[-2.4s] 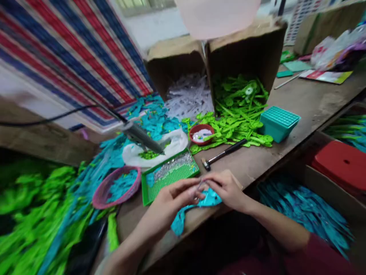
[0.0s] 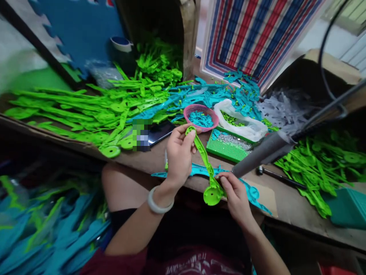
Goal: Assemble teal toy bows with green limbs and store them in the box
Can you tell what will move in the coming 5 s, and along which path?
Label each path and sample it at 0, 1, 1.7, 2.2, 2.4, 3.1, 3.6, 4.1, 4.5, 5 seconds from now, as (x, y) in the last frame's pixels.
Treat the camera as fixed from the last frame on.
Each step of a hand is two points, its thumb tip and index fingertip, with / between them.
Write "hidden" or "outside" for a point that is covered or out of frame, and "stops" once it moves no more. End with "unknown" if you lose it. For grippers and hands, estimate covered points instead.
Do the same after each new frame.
green bow limb half: (206, 164) (200, 203) (211, 210) (223, 168) (224, 161) (236, 147) (247, 161) (249, 176) (250, 174) (244, 171)
left hand: (194, 128)/(190, 124) (218, 204)/(213, 217) (233, 212)/(223, 225) (221, 182)/(222, 190) (208, 166)/(215, 156) (227, 164)/(233, 154) (244, 179)/(248, 168) (256, 194)/(248, 197) (253, 182)/(244, 200) (239, 177)/(232, 187)
right hand: (221, 179)/(213, 183) (217, 190)/(219, 194) (224, 201)/(223, 201) (243, 187)/(240, 185) (246, 182)/(243, 178) (248, 185)/(261, 166) (261, 175)/(255, 176) (261, 170)/(261, 173) (259, 174)/(254, 178) (248, 176)/(246, 175)

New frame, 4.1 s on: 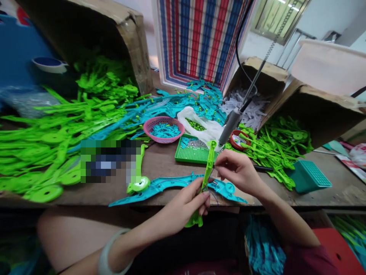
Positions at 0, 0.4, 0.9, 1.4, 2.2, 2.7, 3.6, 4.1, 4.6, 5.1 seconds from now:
green bow limb half: (206, 176) (208, 173) (208, 172) (209, 174) (211, 175) (215, 179) (243, 181) stops
left hand: (214, 192)/(211, 196) (210, 181)/(208, 200) (205, 179)/(202, 191) (204, 184)/(202, 197) (205, 186)/(205, 196) (209, 189)/(209, 198) (229, 182)/(227, 185) (225, 187)/(229, 188) (226, 192)/(232, 191) (227, 193)/(230, 195)
right hand: (215, 167)/(216, 170) (215, 172)/(212, 177) (210, 176)/(208, 176) (211, 178)/(207, 180) (214, 178)/(209, 177) (214, 178)/(212, 176) (253, 172)/(255, 177) (247, 168)/(250, 173) (245, 171)/(249, 176) (246, 175)/(248, 173)

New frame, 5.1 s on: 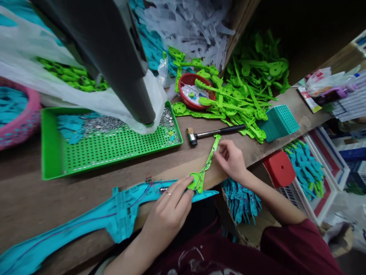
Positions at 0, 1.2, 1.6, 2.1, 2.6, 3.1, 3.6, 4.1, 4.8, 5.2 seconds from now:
teal toy bow body: (119, 213) (119, 213) (119, 213) (119, 213) (119, 213) (119, 213) (121, 226) (121, 230) (117, 222) (115, 225)
left hand: (188, 196)/(195, 194) (191, 194)/(194, 198) (180, 188)/(183, 196) (177, 182)/(177, 192) (176, 183)/(177, 190) (172, 184)/(170, 193) (179, 176)/(173, 179) unknown
right hand: (214, 153)/(216, 149) (201, 170)/(201, 171) (201, 174)/(199, 177) (189, 188)/(185, 188) (185, 181)/(185, 183) (187, 181)/(185, 182) (183, 189)/(184, 189) (176, 199)/(179, 193) (178, 199)/(175, 192) (178, 199)/(175, 193)

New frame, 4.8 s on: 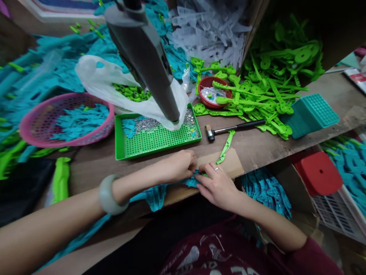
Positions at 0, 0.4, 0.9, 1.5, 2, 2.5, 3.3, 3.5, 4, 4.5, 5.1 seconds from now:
teal toy bow body: (154, 195) (153, 197) (145, 192) stops
green bow limb half: (221, 159) (219, 158) (215, 163) (213, 160) (215, 158) (216, 154) (214, 155) (214, 155) (216, 157) (215, 156) (215, 159)
translucent plastic insert: hidden hidden hidden hidden (269, 39) (211, 178) (210, 188) (208, 183) (203, 193) (206, 174) (226, 157)
left hand: (189, 173)/(190, 177) (189, 173)/(189, 178) (201, 181)/(207, 172) (197, 192)/(206, 183) (205, 184)/(207, 177) (208, 179)/(209, 165) (200, 183)/(207, 172) (202, 182)/(209, 171) (202, 178)/(210, 173) (205, 180)/(209, 173) (208, 192)/(207, 171)
right hand: (197, 184)/(195, 179) (197, 185)/(195, 179) (212, 158)/(209, 156) (188, 71)/(189, 75) (241, 84)/(242, 89) (223, 178)/(223, 176) (225, 181)/(217, 175) (222, 180)/(216, 175) (219, 183)/(210, 177) (218, 178)/(212, 174) (219, 161)/(220, 158)

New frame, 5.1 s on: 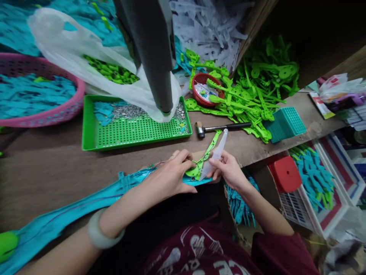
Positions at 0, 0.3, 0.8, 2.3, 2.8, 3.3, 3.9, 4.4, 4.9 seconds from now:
green bow limb half: (205, 157) (204, 157) (204, 158) hidden (207, 150) (200, 160) (200, 160) (205, 145) (200, 155)
translucent plastic insert: (215, 156) (214, 154) (212, 156) (205, 155) stops
green bow limb cover: hidden hidden hidden hidden (229, 111) (184, 243) (216, 145) (245, 116) (232, 115)
right hand: (209, 159)/(209, 157) (207, 156)/(210, 156) (205, 158)/(212, 153) (247, 64)/(249, 64) (225, 140)/(217, 125) (218, 221)/(202, 207) (207, 182)/(206, 150) (225, 133)/(228, 115) (222, 133)/(219, 109)

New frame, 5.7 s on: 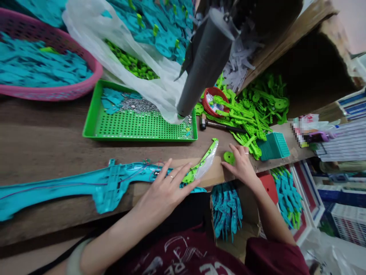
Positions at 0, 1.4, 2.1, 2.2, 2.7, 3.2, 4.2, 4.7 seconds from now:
green bow limb half: (201, 163) (208, 154) hidden hidden hidden hidden hidden hidden
green bow limb cover: (237, 151) (199, 167) (204, 167) (204, 165) (203, 168) stops
gray electric screwdriver: (205, 63) (205, 63) (205, 63) (205, 63) (205, 63) (241, 1) (216, 106) (219, 106)
left hand: (181, 186)/(200, 180) (184, 189)/(187, 179) (189, 188)/(190, 180) (200, 177)/(201, 169) (200, 157)/(197, 158) (176, 131)/(178, 131) (189, 194)/(195, 179) (181, 194)/(192, 179)
right hand: (224, 161)/(227, 146) (185, 187)/(187, 176) (221, 143)/(217, 145) (222, 142)/(218, 145) (227, 133)/(227, 133) (197, 15)/(199, 26) (191, 110)/(193, 106) (194, 108)/(195, 106)

